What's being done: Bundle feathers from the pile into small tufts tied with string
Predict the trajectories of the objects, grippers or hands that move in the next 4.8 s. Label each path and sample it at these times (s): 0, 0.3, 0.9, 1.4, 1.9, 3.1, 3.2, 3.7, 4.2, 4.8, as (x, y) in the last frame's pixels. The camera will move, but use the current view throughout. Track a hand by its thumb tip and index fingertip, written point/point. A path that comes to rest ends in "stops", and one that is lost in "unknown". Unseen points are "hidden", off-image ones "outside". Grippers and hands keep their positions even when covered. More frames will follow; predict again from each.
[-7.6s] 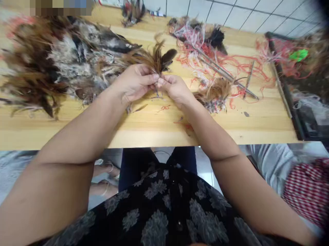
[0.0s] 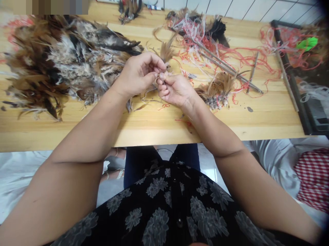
brown feather tuft: (166, 53) (164, 55) (161, 46) (164, 46) (166, 49) (163, 49) (163, 49) (166, 44) (165, 45) (167, 50)
short white string: (160, 76) (160, 77) (162, 81) (165, 64) (164, 62) (166, 76) (166, 76) (164, 68) (163, 72) (163, 67)
left hand: (171, 77)/(162, 71) (160, 79)/(161, 75) (163, 80)/(161, 72) (160, 66)/(154, 52) (162, 70)/(160, 63) (164, 82)/(164, 70) (164, 80)/(163, 70) (162, 68)/(159, 64) (163, 72)/(162, 67) (158, 70)/(160, 63)
right hand: (156, 73)/(162, 76) (156, 76)/(161, 76) (159, 73)/(158, 73) (159, 66)/(164, 74) (158, 69)/(164, 74) (153, 70)/(163, 76) (154, 72)/(163, 76) (159, 70)/(165, 74) (160, 67)/(165, 75) (159, 73)/(164, 76)

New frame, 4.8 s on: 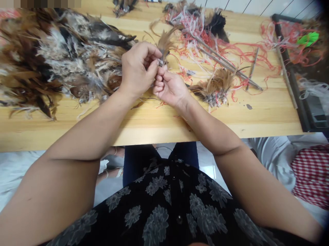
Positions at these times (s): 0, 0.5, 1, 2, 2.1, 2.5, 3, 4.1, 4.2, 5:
brown feather tuft: (164, 45) (165, 44) (166, 46) (166, 46) (166, 45) (163, 46) (165, 45) (168, 48) (168, 50) (159, 54)
short white string: (160, 63) (163, 64) (162, 63) (164, 66) (163, 64) (161, 62) (162, 63) (165, 66) (163, 68) (156, 69)
left hand: (156, 67)/(158, 59) (163, 63)/(159, 61) (162, 61)/(153, 56) (164, 66)/(158, 64) (164, 63)/(156, 60) (158, 66)/(152, 59) (163, 64)/(151, 60) (163, 65)/(157, 67) (163, 66)/(157, 68) (155, 65)/(147, 62)

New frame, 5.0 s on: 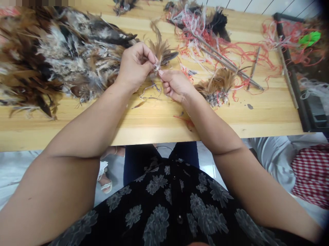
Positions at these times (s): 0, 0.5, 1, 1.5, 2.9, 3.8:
brown feather tuft: (160, 53) (161, 58) (163, 60) (162, 59) (166, 62) (158, 63)
short white string: (157, 68) (160, 72) (163, 73) (161, 72) (165, 75) (164, 74)
left hand: (156, 65)/(148, 61) (162, 73)/(153, 57) (166, 76)/(157, 62) (160, 69)/(152, 57) (162, 76)/(157, 63) (161, 70)/(160, 81)
right hand: (157, 69)/(159, 74) (162, 72)/(160, 71) (160, 67)/(165, 71) (164, 70)/(158, 68) (175, 73)/(169, 75) (167, 73)/(163, 74)

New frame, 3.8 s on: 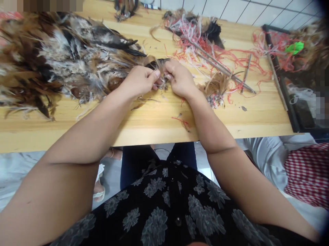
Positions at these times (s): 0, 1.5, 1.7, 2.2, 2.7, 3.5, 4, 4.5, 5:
brown feather tuft: (157, 67) (150, 44) (152, 43) (190, 8) (203, 54) (211, 86) stops
short white string: (162, 77) (156, 67) (159, 69) (185, 45) hidden hidden hidden hidden hidden
left hand: (159, 73)/(159, 84) (162, 63)/(155, 66) (164, 65)/(157, 69) (160, 57)/(149, 51) (161, 68)/(159, 65) (153, 79)/(153, 80) unknown
right hand: (166, 76)/(162, 77) (146, 68)/(158, 74) (146, 69)/(159, 75) (172, 33)/(186, 53) unknown

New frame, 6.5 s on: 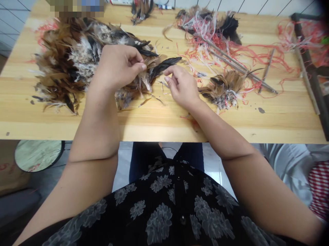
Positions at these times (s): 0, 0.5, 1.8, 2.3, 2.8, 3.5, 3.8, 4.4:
slim brown and black feather tuft: hidden hidden (166, 54) (177, 54) (186, 50) (171, 63) (168, 63) (156, 53)
left hand: (145, 67)/(144, 69) (145, 83)/(139, 85) (170, 69)/(155, 71) (175, 70)/(165, 78) (169, 87)/(160, 88) (175, 80)/(165, 82) (177, 78)/(162, 81) (172, 68)/(164, 70)
right hand: (167, 78)/(162, 76) (161, 84)/(160, 86) (155, 76)/(161, 81) (161, 63)/(171, 82) (171, 57)/(173, 74) (161, 77)/(170, 87) (159, 79)/(165, 88) (161, 74)/(164, 79)

